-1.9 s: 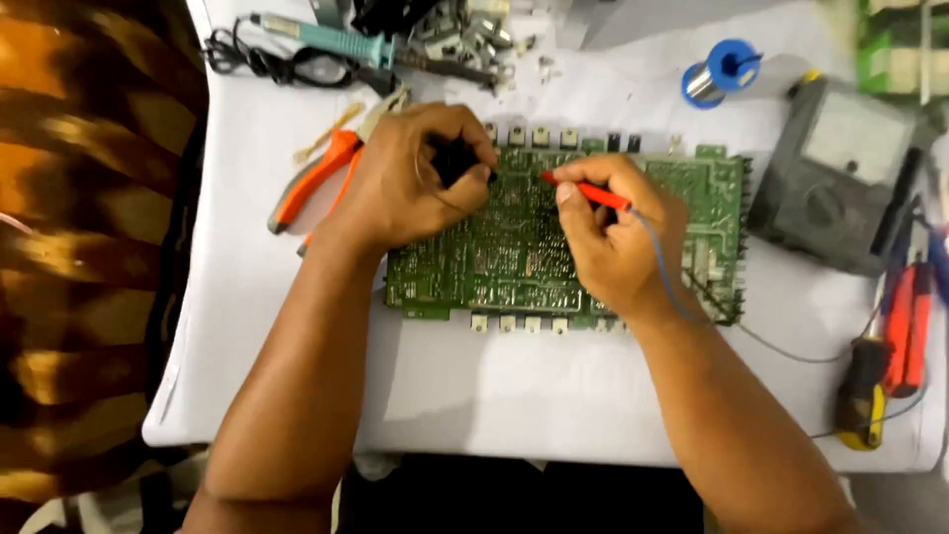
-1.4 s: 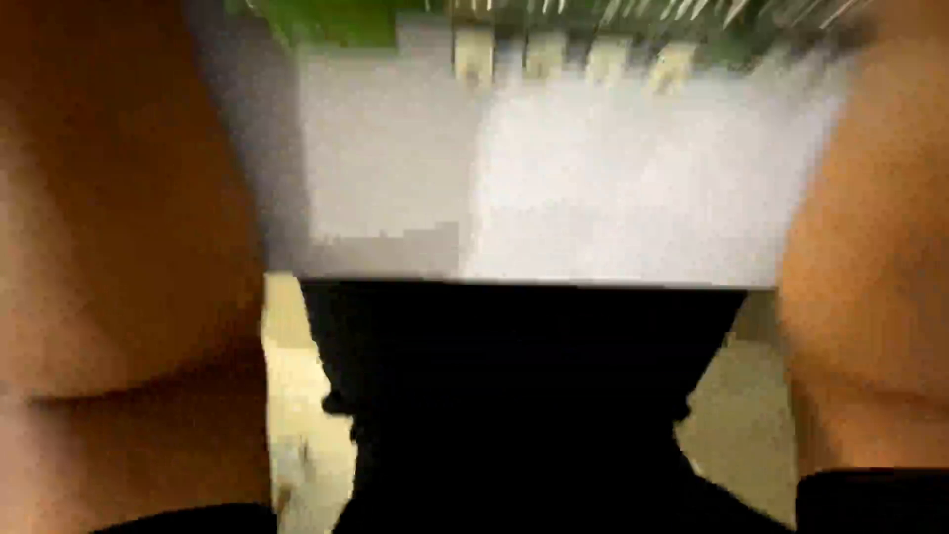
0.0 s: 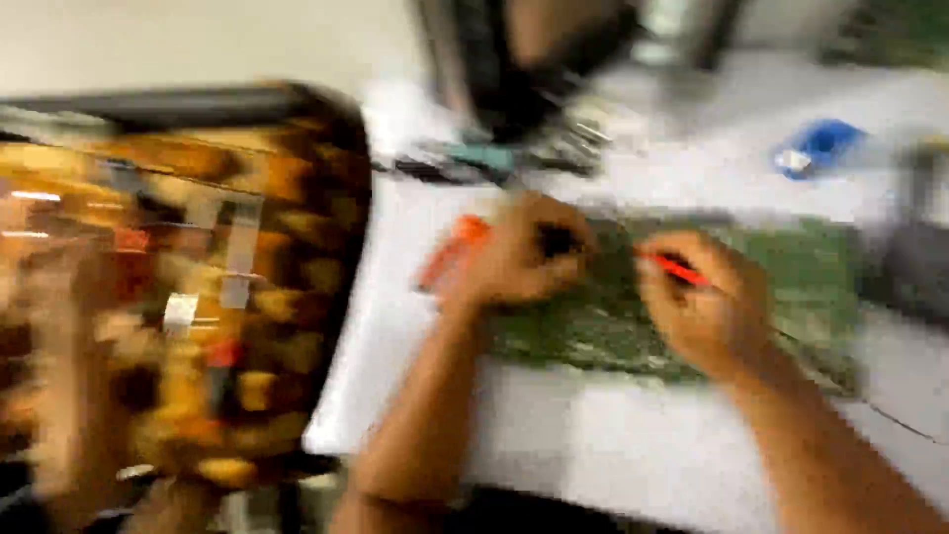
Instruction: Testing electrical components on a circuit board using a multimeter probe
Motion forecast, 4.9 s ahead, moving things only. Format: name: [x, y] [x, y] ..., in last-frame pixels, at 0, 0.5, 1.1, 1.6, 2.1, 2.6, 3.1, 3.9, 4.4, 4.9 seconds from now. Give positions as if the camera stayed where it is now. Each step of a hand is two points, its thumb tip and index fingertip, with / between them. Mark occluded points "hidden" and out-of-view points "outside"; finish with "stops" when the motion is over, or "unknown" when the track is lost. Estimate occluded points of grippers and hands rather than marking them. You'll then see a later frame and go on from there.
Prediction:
red multimeter probe: [672, 267] [694, 268] [672, 288] [665, 289] stops
left hand: [598, 275]/[603, 262] [605, 262]/[603, 249] [590, 267]/[588, 261] [589, 268]/[588, 264] [587, 267]/[586, 263] [585, 267]/[583, 263] [582, 257]/[578, 255] [580, 254]/[580, 254] [583, 254]/[578, 253] [575, 260]/[578, 246]
right hand: [667, 273]/[662, 261] [675, 264]/[668, 256] [648, 286]/[643, 283] [641, 287]/[639, 283] [636, 282]/[633, 278] [635, 290]/[632, 286] [633, 289]/[628, 284] [636, 278]/[631, 273] stops

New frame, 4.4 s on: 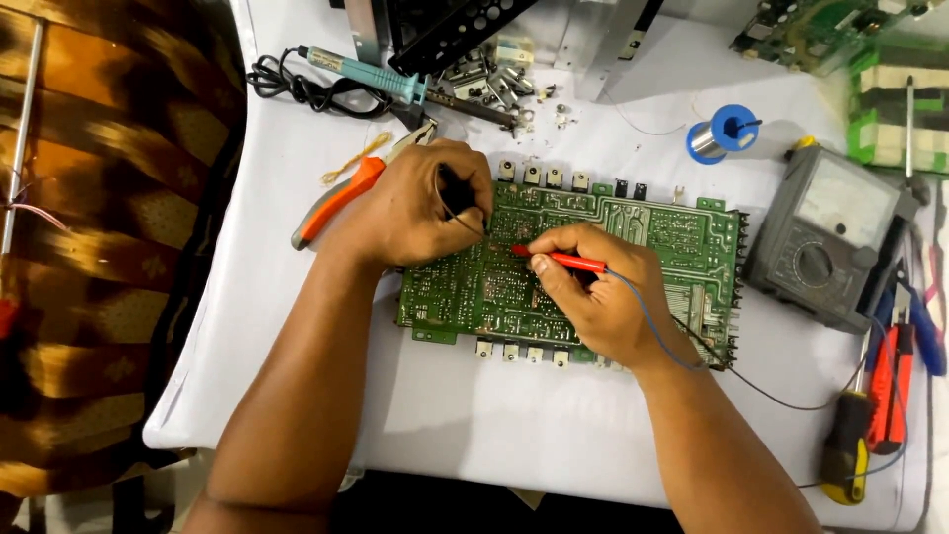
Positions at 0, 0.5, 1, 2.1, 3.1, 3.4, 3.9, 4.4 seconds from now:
red multimeter probe: [564, 258] [561, 262] [561, 261] [837, 184] [761, 178] [765, 181] [723, 197] [710, 200]
black multimeter probe: [458, 193] [453, 194] [454, 195] [453, 164] [448, 158] [450, 158] [456, 164] [466, 181]
left hand: [486, 217]/[481, 216] [477, 223]/[481, 207] [467, 219]/[483, 214] [480, 178]/[486, 175] [477, 165]/[479, 166] [476, 167]/[479, 167] [481, 173]/[484, 171] [495, 194]/[502, 187]
right hand: [539, 248]/[534, 245] [539, 251]/[534, 243] [540, 261]/[536, 253] [822, 169]/[820, 172] [746, 165]/[732, 164] [750, 173]/[734, 170] [693, 188]/[688, 189] [685, 194]/[673, 197]

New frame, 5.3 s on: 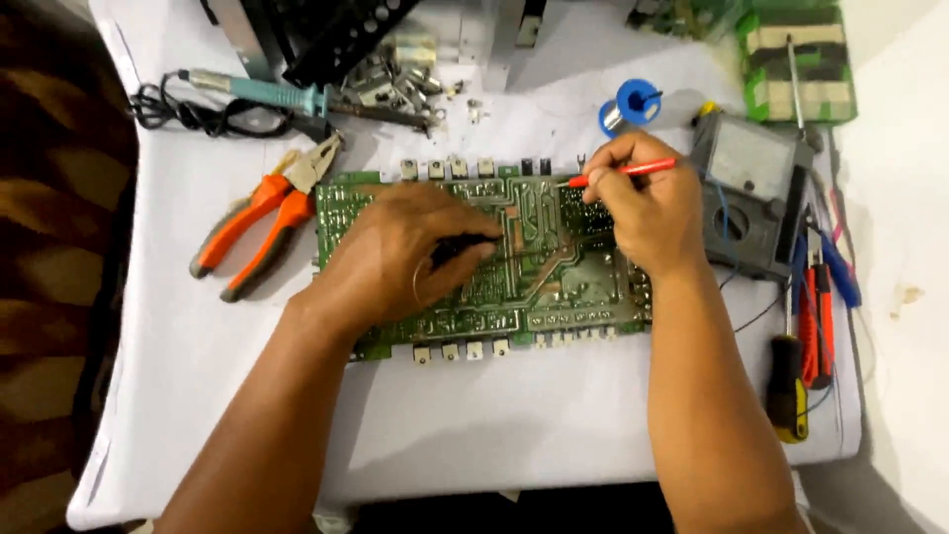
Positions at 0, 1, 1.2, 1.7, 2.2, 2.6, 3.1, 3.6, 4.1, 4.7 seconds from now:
red multimeter probe: [623, 172] [623, 174] [619, 180] [594, 206] [589, 210] [588, 209] [587, 211] [587, 206] stops
left hand: [494, 249]/[503, 237] [491, 255]/[498, 240] [490, 256]/[497, 241] [492, 250]/[498, 239] [494, 252]/[500, 237] [493, 252]/[499, 238] [486, 255]/[498, 237] [491, 250]/[505, 234] [483, 253]/[500, 233] [475, 260]/[489, 238]
right hand: [600, 174]/[589, 176] [599, 175]/[590, 174] [594, 181]/[584, 178] [574, 219]/[559, 218] [567, 221]/[556, 220] [564, 219]/[554, 221] [561, 224]/[552, 222] [558, 218]/[553, 221] [562, 217]/[553, 216] [565, 223]/[551, 221]

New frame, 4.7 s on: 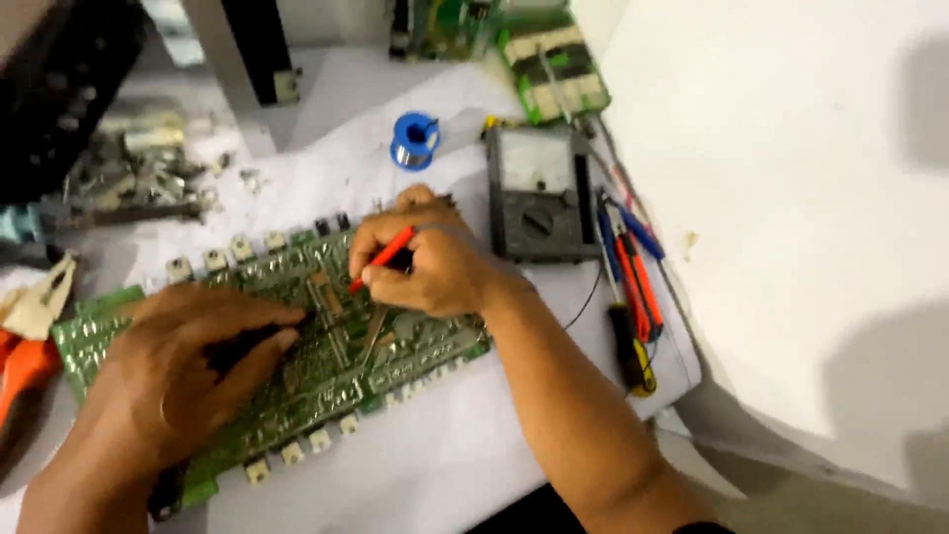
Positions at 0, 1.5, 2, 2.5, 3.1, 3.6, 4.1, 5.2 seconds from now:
red multimeter probe: [384, 255] [400, 251] [403, 267] [402, 256] stops
right hand: [371, 279]/[360, 279] [380, 274]/[371, 274] [391, 289]/[382, 298] [390, 274]/[382, 283] stops

